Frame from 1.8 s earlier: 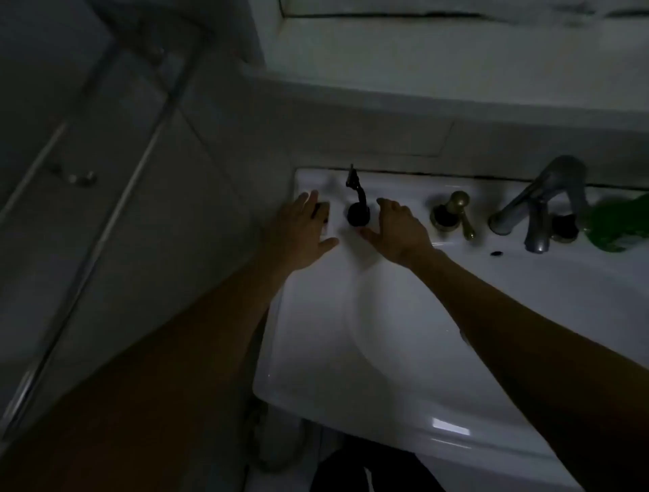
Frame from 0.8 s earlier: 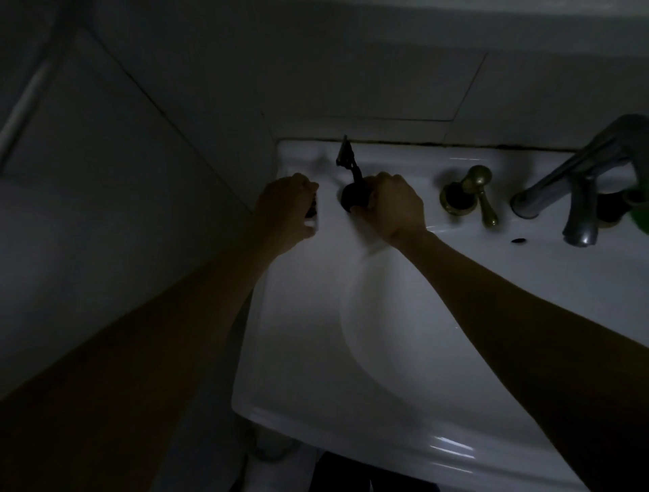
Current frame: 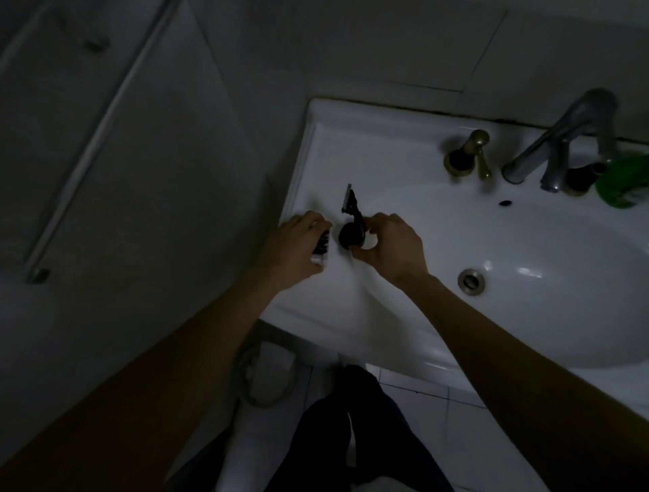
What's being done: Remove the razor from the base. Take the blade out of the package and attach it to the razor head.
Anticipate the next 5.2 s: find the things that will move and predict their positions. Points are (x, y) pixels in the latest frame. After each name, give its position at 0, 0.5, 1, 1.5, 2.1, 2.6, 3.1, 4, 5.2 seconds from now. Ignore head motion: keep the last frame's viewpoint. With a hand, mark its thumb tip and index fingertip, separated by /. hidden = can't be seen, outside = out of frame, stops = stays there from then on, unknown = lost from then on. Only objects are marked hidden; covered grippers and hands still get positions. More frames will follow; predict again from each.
black razor handle: (358, 217) (339, 259) (338, 260) (340, 255) (359, 295) (370, 315) (367, 316) (365, 325) (365, 330)
round black razor base: (351, 235) (331, 278) (335, 282) stops
clear plastic blade package: (320, 243) (304, 281) stops
black razor blade cartridge: (349, 200) (330, 244) (328, 244) (329, 241) (326, 285) (339, 312) (329, 310) (319, 309) (317, 308)
left hand: (323, 265)/(327, 225) (302, 299)/(313, 261) (305, 300)/(308, 252) (333, 274)/(327, 235) (328, 305)/(330, 268) (345, 326)/(344, 294) (335, 326)/(332, 298) (317, 322)/(320, 303) (295, 307)/(302, 242)
right hand: (349, 246)/(357, 222) (332, 285)/(340, 263) (330, 280)/(344, 249) (334, 258)/(334, 248) (347, 299)/(348, 297) (356, 310)/(365, 324) (353, 307)/(363, 320) (366, 326)/(364, 315) (363, 327)/(365, 318)

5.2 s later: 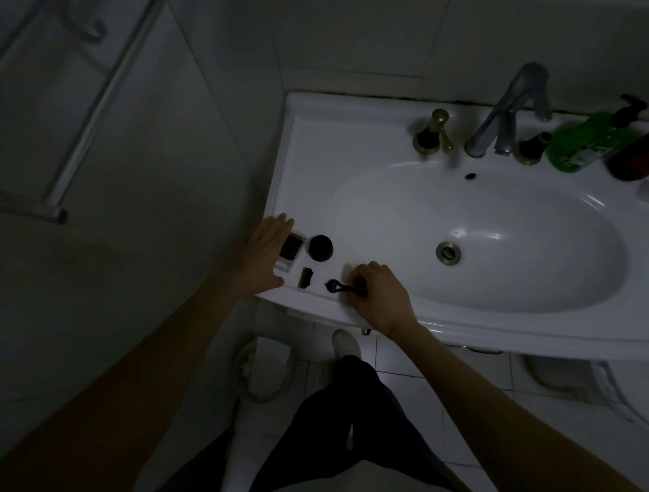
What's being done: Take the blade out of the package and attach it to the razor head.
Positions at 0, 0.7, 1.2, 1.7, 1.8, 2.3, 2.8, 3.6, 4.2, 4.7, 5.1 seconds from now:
black razor handle: (350, 288) (335, 288) stops
clear plastic blade package: (290, 249) (296, 244) (307, 257) (311, 259) (310, 259) (314, 257) (315, 256) (309, 258) (304, 263) stops
left hand: (285, 280)/(287, 219) (307, 270)/(293, 225) (322, 287)/(306, 225) (318, 270)/(309, 244) (317, 269)/(307, 245) (322, 266)/(308, 247) (322, 265)/(309, 247) (316, 272)/(306, 248) (311, 279)/(305, 250) (309, 279)/(298, 255) (306, 278)/(292, 259)
right hand: (349, 292)/(351, 284) (333, 272)/(339, 264) (324, 253)/(324, 251) (327, 254)/(333, 251) (326, 256)/(329, 254) (337, 250)/(336, 254) (335, 255)/(334, 254) (323, 260)/(332, 263) (320, 265)/(331, 268) (315, 264)/(329, 265) (312, 264)/(325, 265)

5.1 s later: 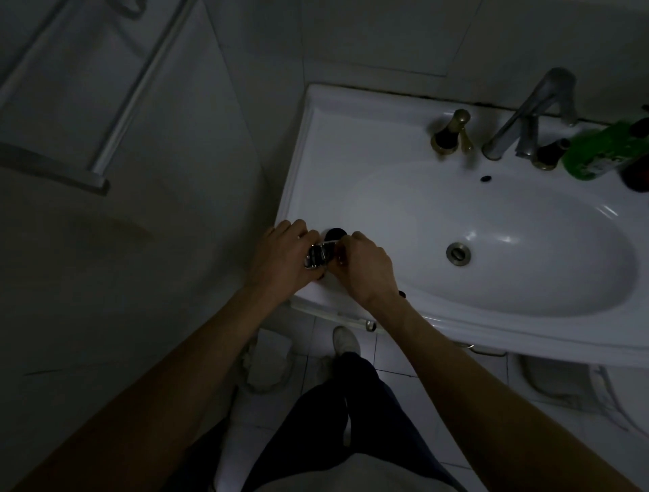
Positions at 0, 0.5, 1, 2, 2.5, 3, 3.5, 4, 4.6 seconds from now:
black razor handle: (352, 280) (352, 280) (352, 280) (352, 280) (352, 280) (352, 280) (352, 280) (364, 282) (364, 269)
clear plastic blade package: (319, 255) (313, 253) (307, 250) (301, 244) (305, 241) stops
black razor blade cartridge: hidden hidden (322, 243) (337, 248) (349, 250) (355, 253) (345, 262) (332, 266) (330, 260)
left hand: (323, 269)/(309, 249) (319, 266)/(308, 246) (315, 269)/(301, 247) (306, 258)/(286, 249) (320, 254)/(288, 250) (317, 258)/(289, 234) (350, 278)/(342, 249) (338, 282)/(330, 255) (337, 276)/(336, 249)
right hand: (330, 256)/(342, 258) (327, 256)/(338, 256) (323, 250)/(336, 254) (342, 256)/(349, 260) (352, 258)/(359, 262) (360, 256)/(363, 262) (352, 265)/(355, 273) (362, 285)/(367, 277) (360, 273)/(358, 268)

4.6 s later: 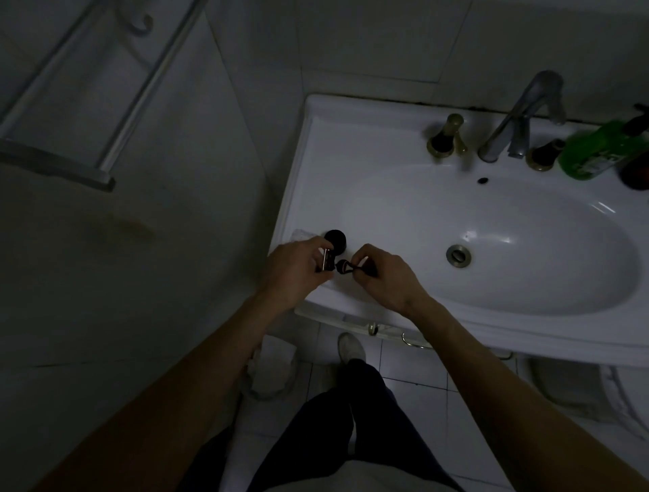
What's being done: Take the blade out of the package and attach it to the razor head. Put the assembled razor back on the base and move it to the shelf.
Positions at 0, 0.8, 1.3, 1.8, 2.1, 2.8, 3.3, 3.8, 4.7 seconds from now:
black razor handle: (360, 268) (361, 269) (356, 268) (353, 262) (352, 261) (363, 236) (347, 222) (342, 228) (338, 228)
clear plastic blade package: (302, 237) (302, 237) (302, 237) (302, 237) (302, 237) hidden hidden hidden (299, 254)
black razor blade cartridge: (328, 260) (332, 264) (332, 263) (333, 259) (331, 259) (349, 203) (338, 207) (334, 214) (326, 214)
left hand: (334, 276)/(333, 249) (336, 280)/(338, 252) (340, 277)/(339, 251) (341, 275)/(341, 247) (340, 278)/(341, 248) (323, 257)/(322, 229) (325, 253)/(330, 234) (320, 257)/(327, 231) (303, 271)/(292, 243)
right hand: (356, 272)/(355, 267) (355, 275)/(354, 270) (339, 262)/(353, 280) (341, 259)/(360, 280) (339, 258)/(357, 279) (354, 237)/(358, 231) (339, 230)/(343, 225) (339, 236)/(340, 229) (337, 257)/(348, 236)

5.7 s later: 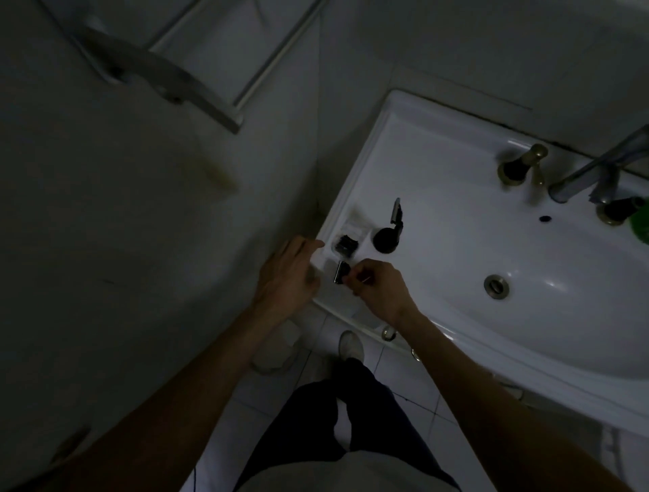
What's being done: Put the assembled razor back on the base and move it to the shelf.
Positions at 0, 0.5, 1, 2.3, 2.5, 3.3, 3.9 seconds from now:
clear plastic blade package: (349, 241) (349, 241) (349, 241) (349, 241) (349, 241) (357, 239) (358, 227)
black razor blade cartridge: (342, 273) (272, 313) (257, 330) (281, 344) stops
left hand: (314, 279)/(318, 245) (263, 334)/(258, 318) (244, 355)/(237, 345) (327, 255)/(333, 238) (355, 263)/(345, 233) (363, 254)/(352, 210) (362, 244)/(358, 217)
right hand: (346, 279)/(350, 283) (267, 324)/(273, 328) (255, 332)/(263, 330) (357, 273)/(354, 277) (385, 268)/(386, 275) (393, 250)/(407, 231) (390, 239)/(391, 228)

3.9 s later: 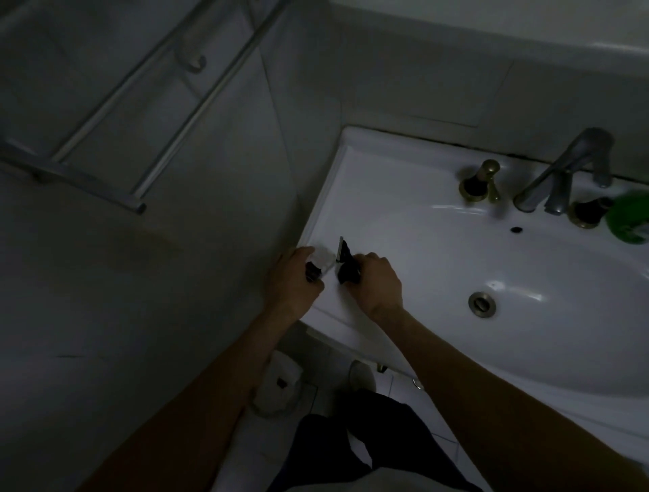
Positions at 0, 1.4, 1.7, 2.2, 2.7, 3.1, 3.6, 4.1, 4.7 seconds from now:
black razor handle: (350, 261) outside outside outside outside stops
round black razor base: (349, 273) outside outside outside outside stops
clear plastic blade package: (317, 266) outside outside outside outside outside outside outside outside
black razor blade cartridge: (343, 250) hidden hidden outside outside stops
left hand: (320, 283)/(314, 257) outside outside outside outside outside outside outside outside
right hand: (348, 274)/(350, 262) outside outside outside outside outside outside outside outside

